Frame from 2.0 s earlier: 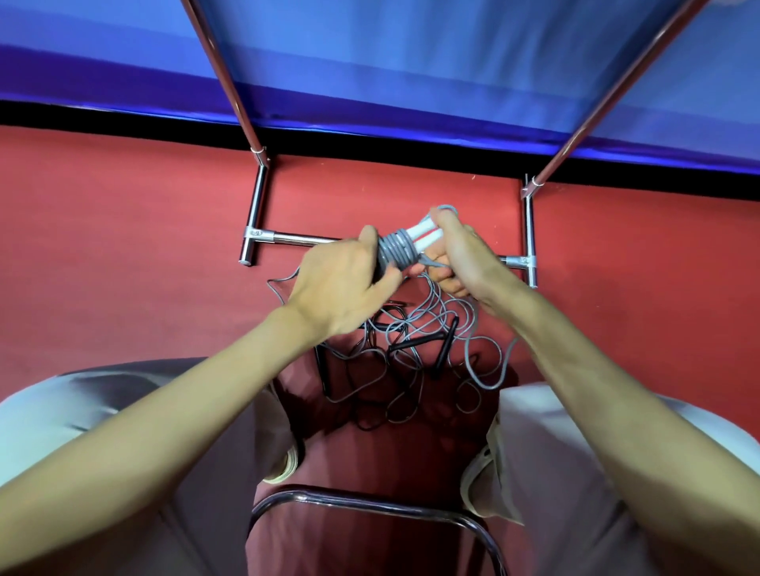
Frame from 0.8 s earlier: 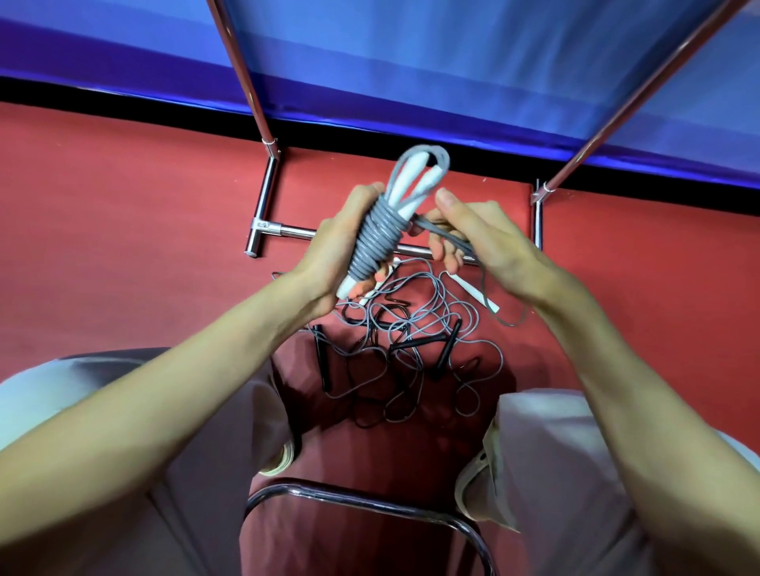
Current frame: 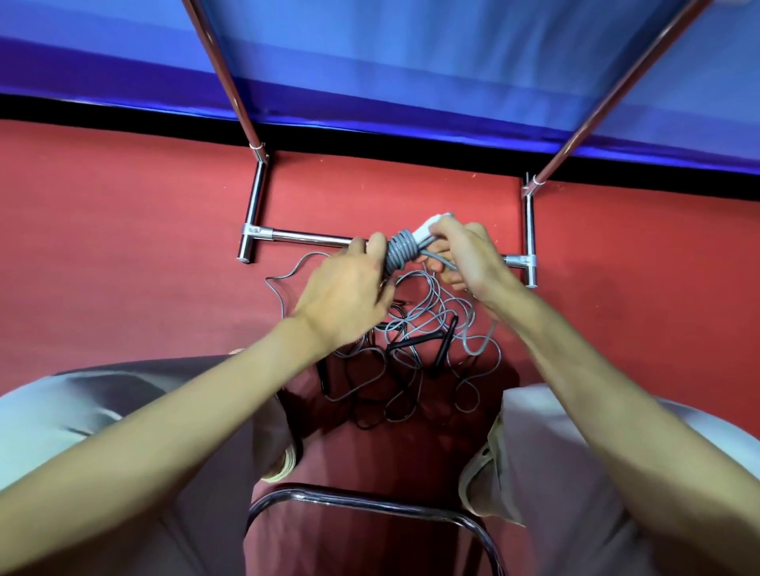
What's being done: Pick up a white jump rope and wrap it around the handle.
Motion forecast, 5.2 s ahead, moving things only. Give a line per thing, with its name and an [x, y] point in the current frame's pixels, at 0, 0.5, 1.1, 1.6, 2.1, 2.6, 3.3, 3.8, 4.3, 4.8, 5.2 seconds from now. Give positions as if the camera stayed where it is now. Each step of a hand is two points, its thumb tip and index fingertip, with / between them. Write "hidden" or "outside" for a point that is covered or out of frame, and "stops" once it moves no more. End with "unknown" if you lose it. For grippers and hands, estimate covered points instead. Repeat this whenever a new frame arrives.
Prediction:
white-handled jump rope with gray cord: [399, 251] [400, 255] [362, 215] [307, 182] [321, 217] [371, 282] [384, 317] [374, 321] [366, 267] [394, 248] [403, 247]
left hand: [395, 269]/[378, 249] [393, 204]/[402, 263] [358, 168]/[376, 243] [298, 139]/[329, 209] [321, 177]/[331, 243] [391, 288]/[366, 273] [414, 334]/[354, 318] [409, 301]/[372, 341] [377, 219]/[387, 290] [406, 242]/[372, 259] [421, 258]/[391, 251]
right hand: [424, 223]/[417, 255] [423, 213]/[442, 250] [420, 232]/[412, 245] [423, 229]/[398, 255] [440, 221]/[465, 245] [411, 263]/[444, 272] [437, 278]/[452, 268] [435, 235]/[407, 223] [427, 211]/[435, 258] [427, 190]/[428, 245] [419, 224]/[436, 245]

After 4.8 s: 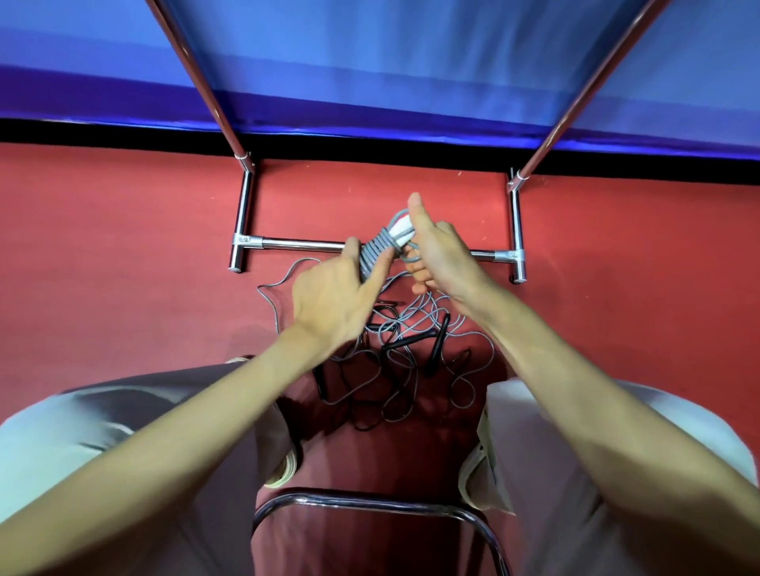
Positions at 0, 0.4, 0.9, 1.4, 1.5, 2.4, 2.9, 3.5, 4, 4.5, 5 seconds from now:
white-handled jump rope with gray cord: [375, 253] [383, 252] [364, 254] [361, 247] [367, 248] [382, 275] [371, 276] [364, 288] [288, 477] hidden hidden
left hand: [387, 247]/[355, 264] [401, 263]/[373, 256] [368, 201]/[384, 216] [360, 189]/[395, 212] [368, 192]/[398, 214] [388, 215]/[396, 208] [378, 206]/[382, 220] [363, 190]/[376, 204] unknown
right hand: [404, 195]/[408, 249] [399, 228]/[416, 249] [400, 202]/[392, 219] [393, 195]/[402, 168] [403, 182]/[403, 170] [397, 217]/[402, 201] [386, 223]/[390, 200] [387, 197]/[387, 156] unknown

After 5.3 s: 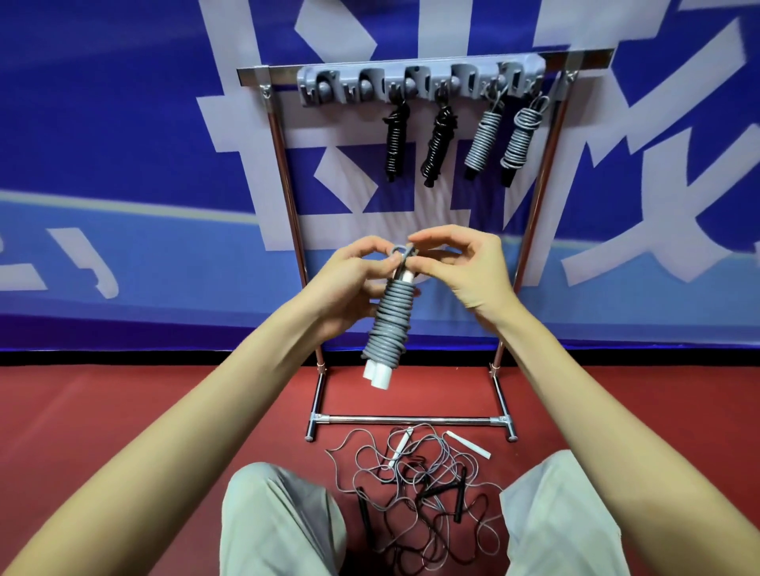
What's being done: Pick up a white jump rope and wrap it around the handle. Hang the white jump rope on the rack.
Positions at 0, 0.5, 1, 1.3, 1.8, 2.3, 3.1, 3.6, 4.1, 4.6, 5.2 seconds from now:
white-handled jump rope with gray cord: [391, 319] [402, 227] [399, 154] [385, 126] [372, 127] [349, 147] hidden hidden hidden hidden [355, 159]
black-handled jump rope with gray cord: [411, 486] [411, 486] [411, 486] [411, 486] [411, 486] [411, 486] [411, 486] [413, 468] [410, 414] [419, 373] [422, 392]
left hand: [405, 261]/[401, 261] [400, 172]/[390, 173] [359, 113]/[358, 118] [352, 92]/[352, 92] [336, 91]/[338, 89] [312, 161]/[322, 167] [385, 453]/[386, 457] [398, 479]/[398, 474] [416, 404]/[411, 398] [387, 312]/[382, 315] [420, 397]/[401, 376]
right hand: [409, 264]/[412, 242] [389, 197]/[405, 167] [372, 138]/[375, 116] [366, 111]/[363, 89] [360, 105]/[354, 87] [355, 143]/[361, 102] [439, 468]/[439, 452] [435, 489]/[431, 475] [428, 447]/[428, 410] [425, 367]/[419, 370] [426, 327]/[425, 341]

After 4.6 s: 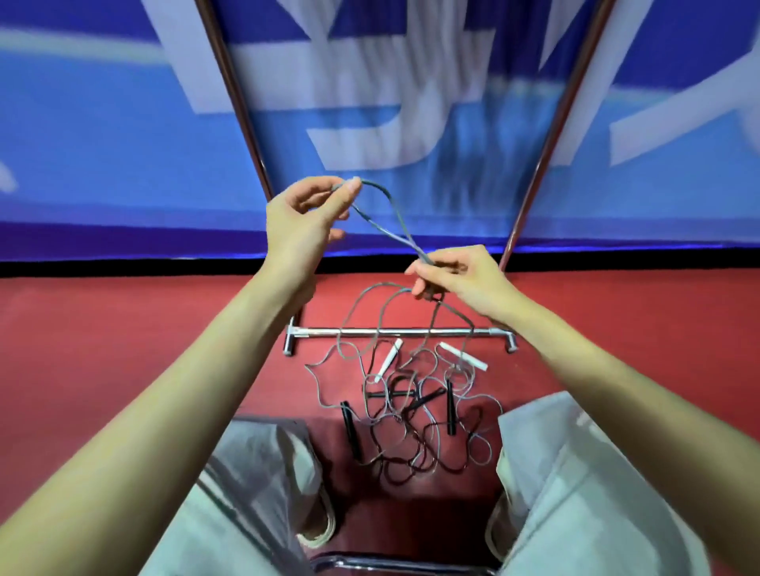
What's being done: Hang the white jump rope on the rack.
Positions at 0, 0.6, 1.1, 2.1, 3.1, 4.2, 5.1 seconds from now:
black-handled jump rope with gray cord: [410, 279] [412, 298] [382, 263] [393, 291] [400, 296] [381, 349] [379, 374]
left hand: [357, 181]/[349, 187] [410, 317]/[380, 284] [366, 334]/[358, 328] [338, 262]/[360, 276] [273, 140]/[297, 164] [345, 160]/[366, 184] [388, 361]/[393, 366]
right hand: [418, 272]/[410, 277] [423, 197]/[421, 223] [451, 182]/[424, 195] [456, 235]/[437, 263] [398, 318]/[388, 330] [421, 354]/[386, 334] [398, 295]/[385, 316]

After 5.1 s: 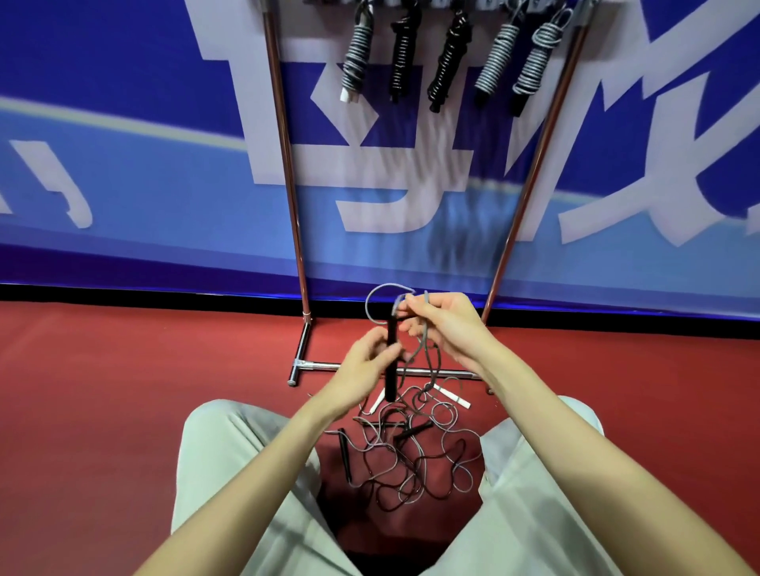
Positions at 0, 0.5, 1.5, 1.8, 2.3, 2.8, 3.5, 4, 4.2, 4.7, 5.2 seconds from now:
black-handled jump rope with gray cord: [392, 350] [372, 357] [339, 341] [347, 349] [357, 279] [330, 268] [371, 408] [349, 360] [359, 344] [383, 325] [384, 315]
left hand: [397, 347]/[401, 349] [406, 361]/[376, 353] [371, 336]/[363, 333] [378, 348]/[355, 338] [389, 262]/[363, 259] [358, 227]/[348, 245] [389, 423]/[383, 395] [370, 342]/[359, 348] [382, 328]/[370, 328] [401, 317]/[389, 314] [403, 301]/[403, 307]
right hand: [407, 299]/[398, 312] [439, 242]/[437, 249] [414, 268]/[405, 286] [449, 232]/[421, 243] [387, 381]/[375, 362] [390, 352]/[385, 371] [434, 172]/[423, 180] [442, 266]/[443, 274] [428, 310]/[430, 319] [411, 291]/[410, 303] [407, 276]/[409, 300]

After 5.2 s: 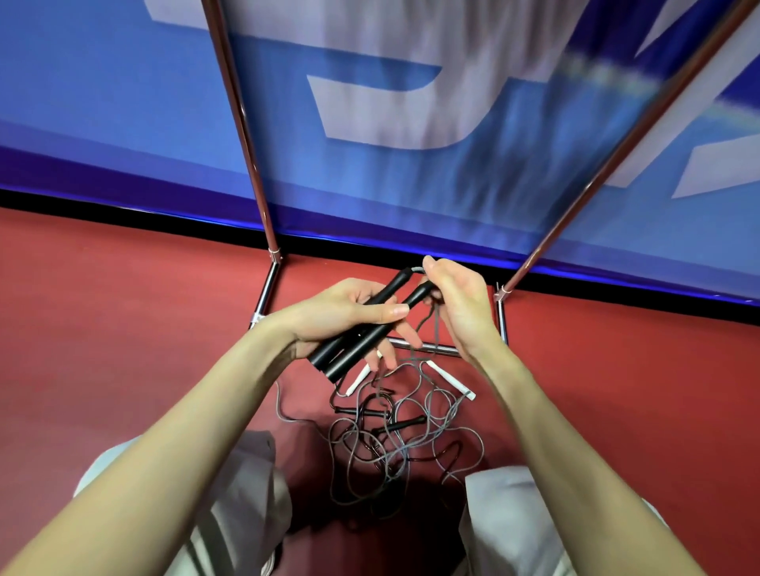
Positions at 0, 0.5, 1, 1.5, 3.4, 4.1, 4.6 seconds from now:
black-handled jump rope with gray cord: [370, 324] [389, 309] [404, 279] [297, 203] [396, 417] [423, 352] [429, 359]
left hand: [409, 311]/[407, 314] [403, 313]/[395, 331] [412, 283]/[392, 315] [309, 192]/[318, 226] [402, 412]/[386, 413] [434, 370]/[419, 367] [435, 373]/[412, 367]
right hand: [421, 254]/[419, 289] [441, 247]/[452, 281] [473, 236]/[454, 256] [407, 286]/[409, 322] [383, 372]/[401, 363] [437, 309]/[454, 336] [428, 336]/[426, 340]

